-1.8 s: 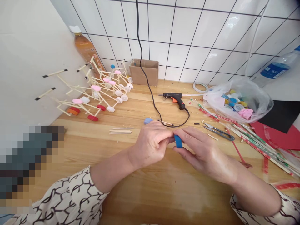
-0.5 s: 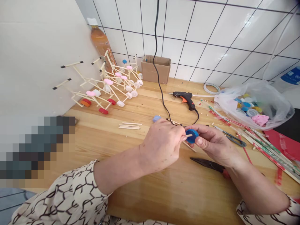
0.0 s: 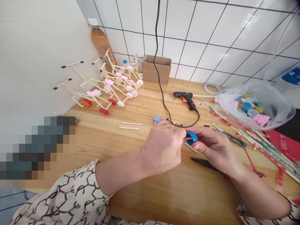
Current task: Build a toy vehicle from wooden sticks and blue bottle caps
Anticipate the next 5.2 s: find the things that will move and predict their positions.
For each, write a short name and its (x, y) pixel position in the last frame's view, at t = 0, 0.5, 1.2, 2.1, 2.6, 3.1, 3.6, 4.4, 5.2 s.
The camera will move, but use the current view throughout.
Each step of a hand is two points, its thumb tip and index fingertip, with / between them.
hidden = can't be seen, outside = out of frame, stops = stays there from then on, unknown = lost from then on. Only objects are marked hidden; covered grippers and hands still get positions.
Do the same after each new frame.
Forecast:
wooden axle with two blue bottle caps: (188, 138) (191, 142) (191, 145) (190, 144) (190, 144) (190, 145) (191, 147) (191, 145) (189, 129)
left hand: (184, 137)/(181, 143) (179, 141)/(184, 149) (179, 142)/(187, 151) (182, 143)/(186, 151) (183, 142)/(187, 152) (181, 142)/(187, 151) (180, 144)/(187, 152) (182, 145)/(187, 151) (185, 136)/(186, 113)
right hand: (191, 146)/(186, 132) (190, 152)/(191, 135) (188, 155)/(189, 139) (186, 156)/(190, 139) (185, 157)/(190, 141) (186, 156)/(188, 139) (186, 158)/(189, 140) (187, 156)/(190, 140) (201, 134)/(198, 123)

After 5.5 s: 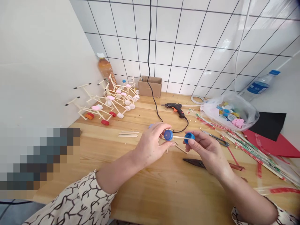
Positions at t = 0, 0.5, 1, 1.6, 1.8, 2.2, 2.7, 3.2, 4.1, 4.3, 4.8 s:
wooden axle with two blue bottle caps: (179, 137) (178, 141) (178, 141) (181, 146) (179, 148) (178, 151) (179, 153) (179, 156) (179, 162) stops
left hand: (172, 142)/(171, 129) (175, 146)/(173, 135) (176, 150)/(172, 134) (174, 151)/(176, 144) (170, 150)/(173, 152) (168, 151)/(172, 156) (170, 150)/(174, 156) (169, 155)/(174, 161) (170, 156)/(171, 167) (169, 158)/(173, 166) (170, 159)/(169, 167)
right hand: (189, 140)/(186, 134) (188, 146)/(187, 140) (187, 146)/(185, 139) (183, 151)/(182, 141) (180, 154)/(178, 144) (179, 157)/(175, 146) (179, 159)/(177, 146) (179, 165)/(176, 150) (180, 169)/(174, 154) (177, 169)/(175, 152) (178, 172)/(175, 153)

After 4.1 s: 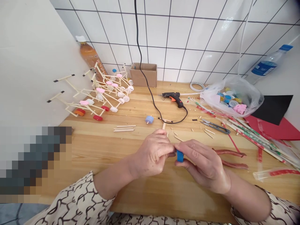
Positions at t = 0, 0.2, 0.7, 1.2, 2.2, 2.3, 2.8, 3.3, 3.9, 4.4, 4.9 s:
wooden axle with two blue bottle caps: (178, 155) (179, 153) (178, 156) (179, 147) (178, 144) (177, 145) (179, 144) (178, 145) (179, 149) (178, 151) (178, 151)
left hand: (169, 150)/(170, 160) (168, 151)/(172, 159) (169, 153)/(168, 161) (170, 146)/(171, 154) (170, 147)/(171, 151) (170, 147)/(170, 152) (169, 146)/(171, 151) (172, 145)/(171, 149) (168, 148)/(171, 157) stops
right hand: (179, 162)/(173, 148) (177, 163)/(174, 146) (177, 166)/(174, 147) (179, 161)/(176, 137) (184, 150)/(175, 138) (182, 151)/(175, 138) (183, 149)/(176, 137) (180, 151)/(173, 137) (180, 158)/(175, 140) (177, 162)/(174, 143) (176, 163)/(173, 146)

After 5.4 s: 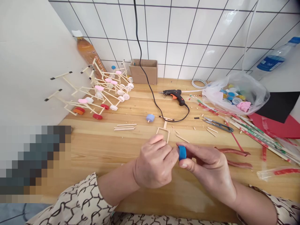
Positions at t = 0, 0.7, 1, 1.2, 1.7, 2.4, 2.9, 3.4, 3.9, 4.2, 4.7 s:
wooden axle with two blue bottle caps: (181, 153) (178, 148) (178, 145) (177, 143) (174, 142) (172, 137) (173, 140) (174, 141) (172, 138) (173, 138) (176, 131)
left hand: (171, 157)/(173, 161) (169, 151)/(174, 155) (168, 149)/(172, 154) (168, 147)/(171, 154) (166, 143)/(170, 149) (164, 140)/(168, 148) (166, 143)/(168, 152) (169, 144)/(167, 153) (167, 137)/(170, 145) (169, 136)/(172, 140) (176, 146)/(181, 136)
right hand: (179, 164)/(175, 147) (177, 159)/(174, 140) (177, 155)/(172, 142) (177, 154)/(172, 139) (174, 150)/(167, 137) (171, 143)/(169, 131) (173, 147)/(169, 142) (174, 149)/(173, 148) (178, 141)/(170, 139) (179, 142)/(175, 136) (180, 144)/(181, 137)

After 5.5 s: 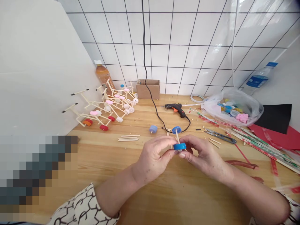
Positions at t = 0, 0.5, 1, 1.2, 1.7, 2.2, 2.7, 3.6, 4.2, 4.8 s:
wooden axle with two blue bottle caps: (178, 139) (180, 141) (178, 140) (177, 140) (174, 144) (172, 145) stops
left hand: (177, 149)/(181, 146) (177, 151)/(183, 148) (176, 152)/(183, 147) (175, 152)/(182, 147) (175, 139)/(175, 150) (176, 140)/(173, 148) (175, 141)/(174, 149) (177, 144)/(177, 150) stops
right hand: (178, 153)/(178, 149) (179, 155)/(181, 157) (179, 153)/(180, 154) (179, 153)/(178, 152) (179, 156)/(176, 153) (180, 157)/(167, 155) (176, 157)/(165, 157) (178, 156)/(181, 167) (177, 156)/(181, 167) (177, 159)/(167, 159)

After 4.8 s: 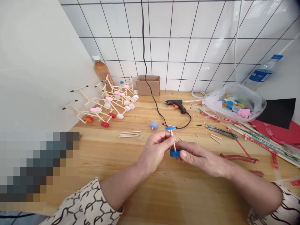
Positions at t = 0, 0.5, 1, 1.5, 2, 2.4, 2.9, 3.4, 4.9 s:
wooden axle with two blue bottle caps: (173, 142) (178, 151) (180, 151) (178, 150) (177, 148) (178, 148) (175, 150) (172, 148) (171, 147)
black hot glue gun: (176, 104) (176, 104) (176, 104) (176, 104) (176, 104) (176, 104) (176, 104) (176, 104) (177, 98)
red-handled scissors: (229, 159) (229, 159) (229, 159) (229, 159) (229, 159) (229, 159) (229, 159) (220, 161) hidden
left hand: (178, 136)/(178, 143) (183, 148)/(181, 155) (181, 152)/(185, 155) (183, 150)/(181, 155) (182, 147)/(181, 151) (179, 148)/(177, 155) (180, 147)/(181, 150) (180, 144)/(177, 147) (177, 144)/(176, 149)
right hand: (178, 153)/(168, 154) (192, 147)/(185, 131) (185, 154)/(181, 145) (184, 156)/(180, 146) (188, 151)/(184, 143) (188, 152)/(181, 148) (190, 145)/(186, 137) (214, 167)/(207, 153) (179, 105)/(181, 104)

